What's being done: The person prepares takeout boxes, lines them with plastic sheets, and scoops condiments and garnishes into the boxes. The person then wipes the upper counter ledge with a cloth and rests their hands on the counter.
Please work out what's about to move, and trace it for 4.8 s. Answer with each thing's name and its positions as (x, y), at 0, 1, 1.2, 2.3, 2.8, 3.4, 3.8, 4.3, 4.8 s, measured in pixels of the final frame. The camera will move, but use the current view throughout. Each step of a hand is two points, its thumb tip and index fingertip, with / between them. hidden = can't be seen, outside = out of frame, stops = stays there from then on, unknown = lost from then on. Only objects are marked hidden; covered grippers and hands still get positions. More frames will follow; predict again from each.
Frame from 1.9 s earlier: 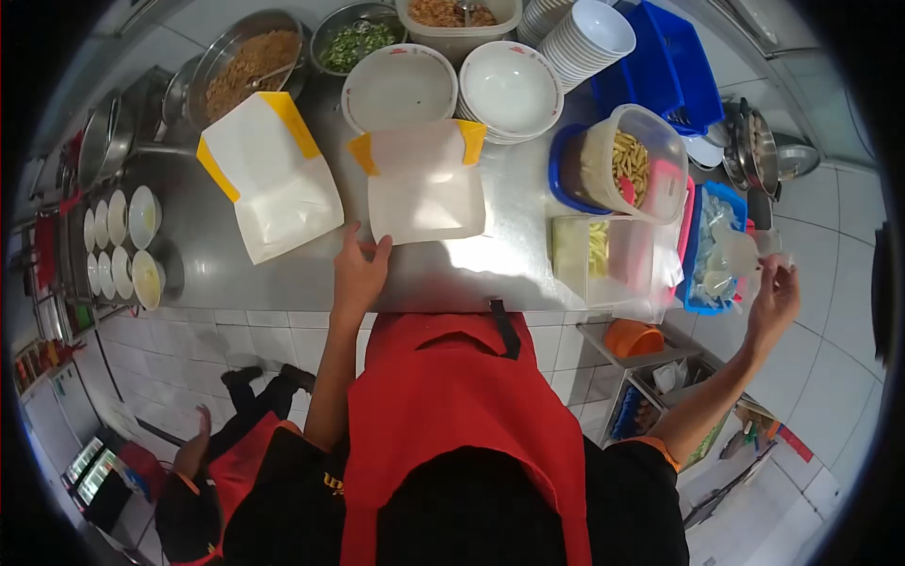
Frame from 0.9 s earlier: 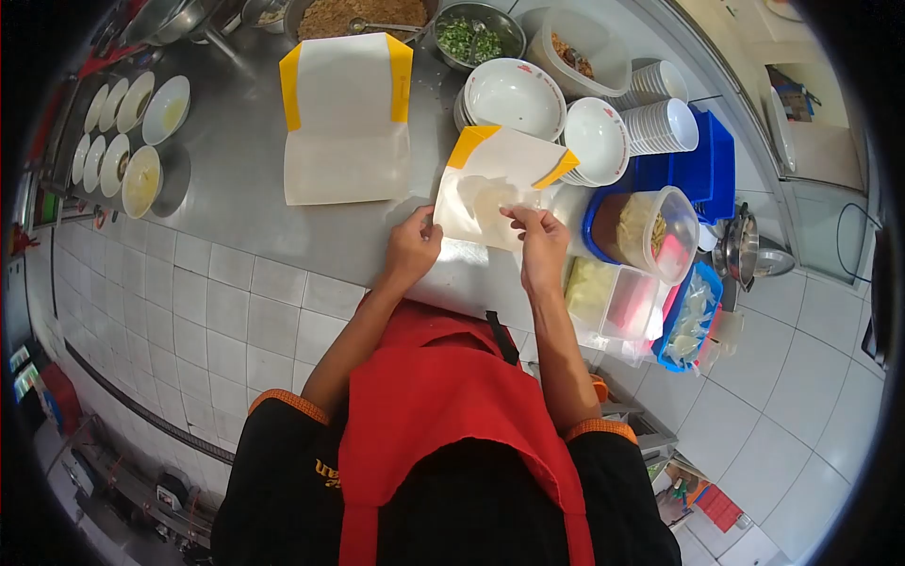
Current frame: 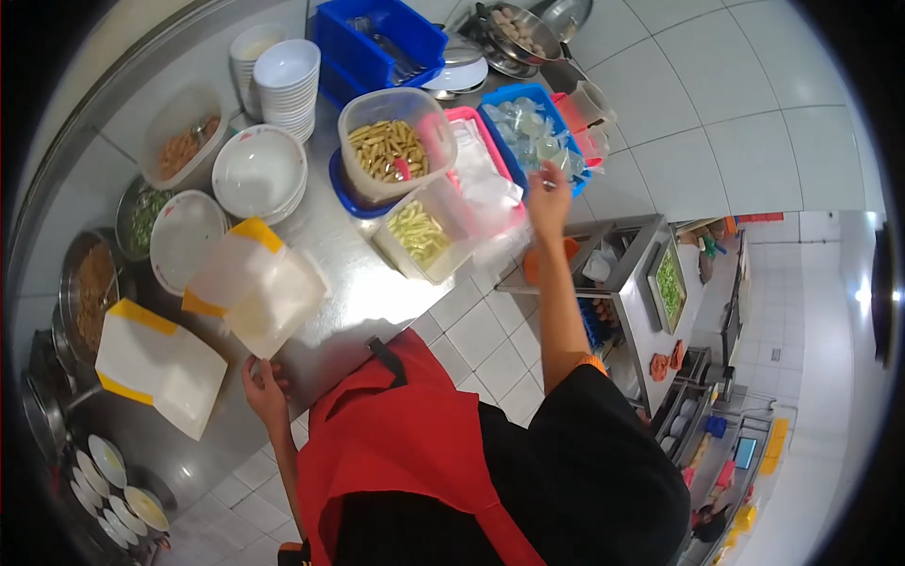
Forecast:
small clear bag of broth: hidden (556, 162) (568, 168) (180, 395) stops
pink plastic spoon: (402, 168) (402, 168) (402, 168) (402, 168) (402, 168) (402, 168) (403, 159) (451, 127) (426, 234)
left hand: (263, 360)/(254, 355) (268, 374)/(261, 369) (248, 404)/(234, 403) (241, 470)/(234, 473) (296, 468)/(308, 473) (275, 419)/(283, 418) (310, 424)/(314, 425) (324, 365)/(325, 354) (417, 262)/(381, 238)
right hand: (532, 177)/(541, 164) (570, 177)/(569, 178) (590, 158)/(591, 161) (159, 398)/(161, 400) (226, 379)/(202, 359) (475, 172)/(480, 163) (418, 130)/(417, 126) (502, 155)/(504, 145) (445, 238)/(450, 243)

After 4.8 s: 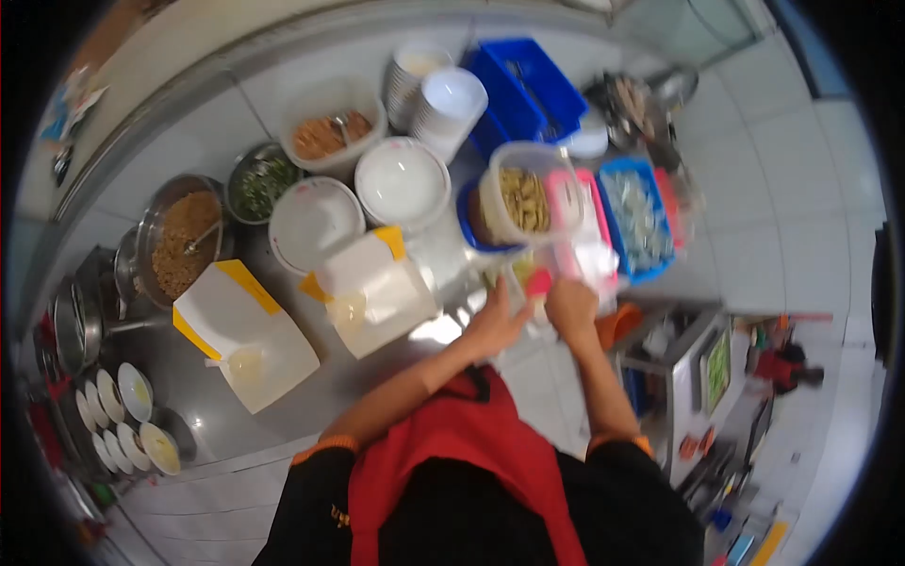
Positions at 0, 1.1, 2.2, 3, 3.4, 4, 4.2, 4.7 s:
pink plastic spoon: (539, 283) (558, 283) (543, 283) (386, 329) (525, 269) (540, 279) (552, 278) (544, 291)
left hand: (529, 307)/(497, 277) (528, 301)/(500, 265) (507, 310)/(508, 287) (364, 395)/(351, 379) (376, 376)/(370, 357) (525, 305)/(510, 269) (521, 302)/(506, 270) (515, 301)/(512, 273)
right hand: (555, 292)/(557, 296) (590, 305)/(586, 310) (577, 306)/(572, 306) (417, 341)/(417, 335) (560, 303)/(559, 302) (568, 282)/(571, 288) (587, 288)/(583, 292) (566, 319)/(570, 320)

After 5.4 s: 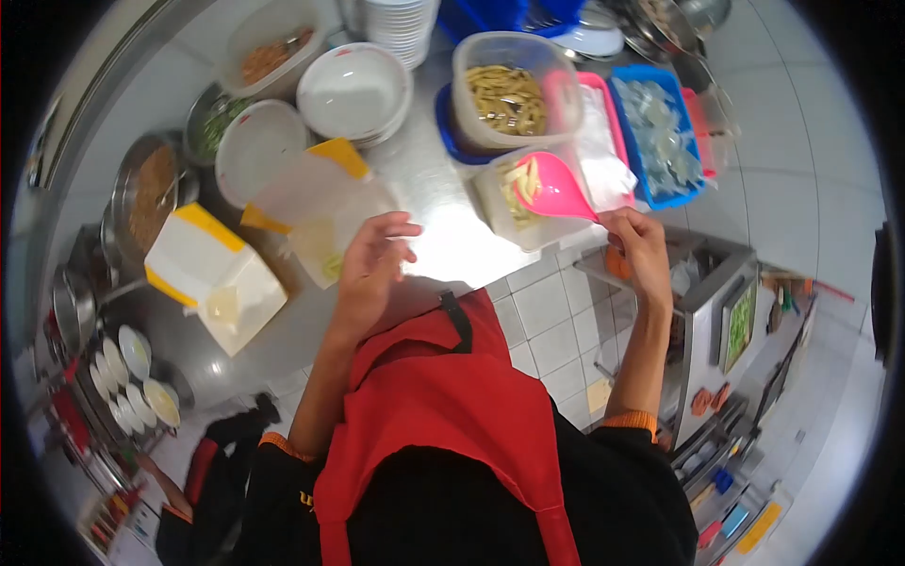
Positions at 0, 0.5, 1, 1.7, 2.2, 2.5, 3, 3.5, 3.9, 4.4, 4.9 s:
pink plastic spoon: (553, 191) (233, 309) (226, 326) (549, 100) (505, 92) (514, 101) (520, 110) (508, 110) (513, 111) (516, 111) (521, 103)
left hand: (403, 249)/(408, 221) (222, 374)/(210, 371) (223, 388)/(209, 387) (311, 252)/(292, 234) (304, 274)/(283, 258) (303, 263)/(285, 248) (345, 231)/(330, 214) (324, 251)/(308, 234) (323, 259)/(315, 247) (480, 136)/(456, 106) (419, 87)/(382, 67)
right hand: (606, 218)/(594, 224) (270, 300)/(270, 296) (257, 318)/(257, 312) (577, 108)/(587, 112) (551, 105)/(554, 113) (552, 124)/(557, 130) (550, 157)/(557, 152) (569, 129)/(563, 132) (572, 122)/(564, 131) (578, 125)/(568, 131) (585, 127)/(575, 130)

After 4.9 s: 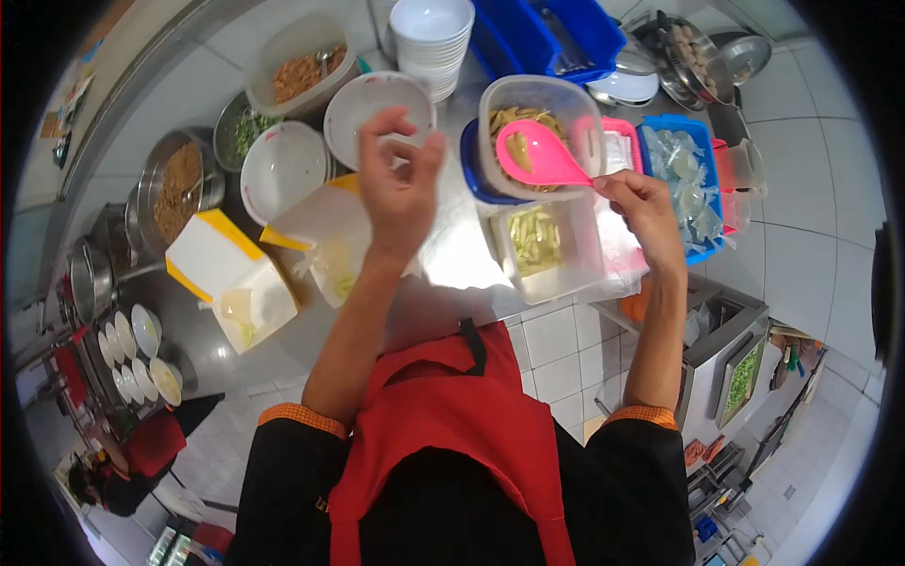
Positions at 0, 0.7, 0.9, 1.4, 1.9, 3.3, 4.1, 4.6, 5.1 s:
pink plastic spoon: (542, 157) (409, 224) (559, 124) (539, 130) (529, 146) (498, 167) (528, 141) (488, 173) (512, 153)
left hand: (437, 140)/(403, 113) (201, 320)/(193, 313) (232, 284)/(230, 273) (370, 242)/(366, 250) (324, 250)/(330, 269) (411, 240)/(414, 222) (413, 241)/(417, 221) (484, 243)/(483, 183) (483, 249)/(486, 194)
right hand: (603, 188)/(593, 190) (405, 281)/(408, 270) (561, 198)/(570, 194) (578, 140)/(589, 146) (580, 164)/(585, 170) (578, 159)/(587, 163) (606, 158)/(604, 167) (537, 213)/(551, 226) (579, 186)/(573, 196)

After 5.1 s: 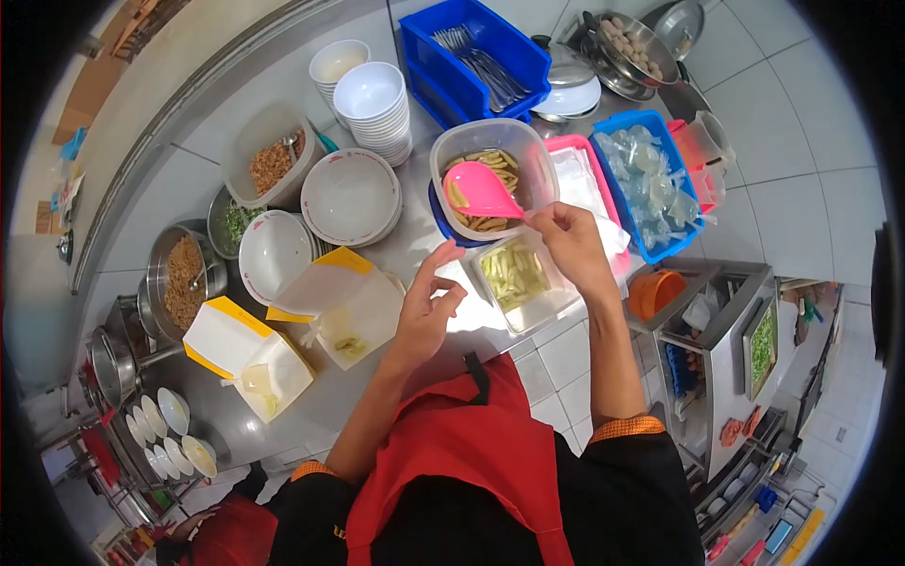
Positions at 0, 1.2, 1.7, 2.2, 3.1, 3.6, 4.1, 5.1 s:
pink plastic spoon: (484, 192) (303, 297) (537, 283) (547, 288) stops
left hand: (458, 296)/(451, 245) (300, 406)/(298, 396) (298, 343)/(293, 342) (297, 349)/(298, 348) (230, 393)/(230, 392) (218, 414)/(217, 412) (216, 340)/(212, 327) (432, 464)/(422, 454)
right hand: (533, 216)/(531, 226) (340, 336)/(338, 325) (574, 319)/(585, 318) (473, 308)/(486, 286) (377, 299)/(381, 295) (299, 385)/(293, 377) (425, 409)/(432, 393) (509, 421)/(516, 423)

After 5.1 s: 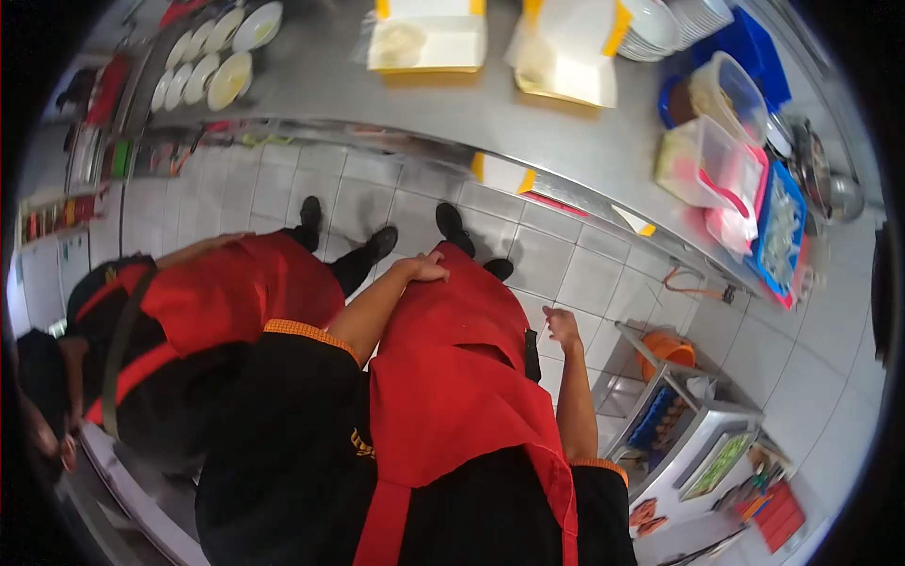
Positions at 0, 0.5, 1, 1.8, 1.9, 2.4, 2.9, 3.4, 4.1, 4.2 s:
red sauce packets: hidden hidden hidden hidden hidden (299, 133) (259, 99) (276, 75) (301, 46) (301, 46)
orange sauce packet: hidden hidden hidden hidden hidden (347, 137) (277, 49) outside hidden hidden
orange sauce packet: hidden hidden hidden hidden hidden (336, 148) (266, 64) (318, 41) (322, 33) (322, 33)
left hand: (446, 277)/(437, 264) (356, 206)/(357, 202) (338, 124)/(331, 114) (346, 127)/(344, 120) (346, 126)/(344, 118) (303, 144)/(305, 147) (256, 118)/(265, 119) (323, 45)/(314, 48) (414, 21)/(412, 25) (419, 21)/(420, 25)
right hand: (543, 304)/(540, 316) (454, 206)/(462, 180) (377, 150)/(384, 138) (410, 165)/(408, 158) (406, 164)/(399, 153) (360, 163)/(341, 138) (293, 44)/(285, 42) outside (375, 76)/(370, 61) (374, 75)/(370, 55)

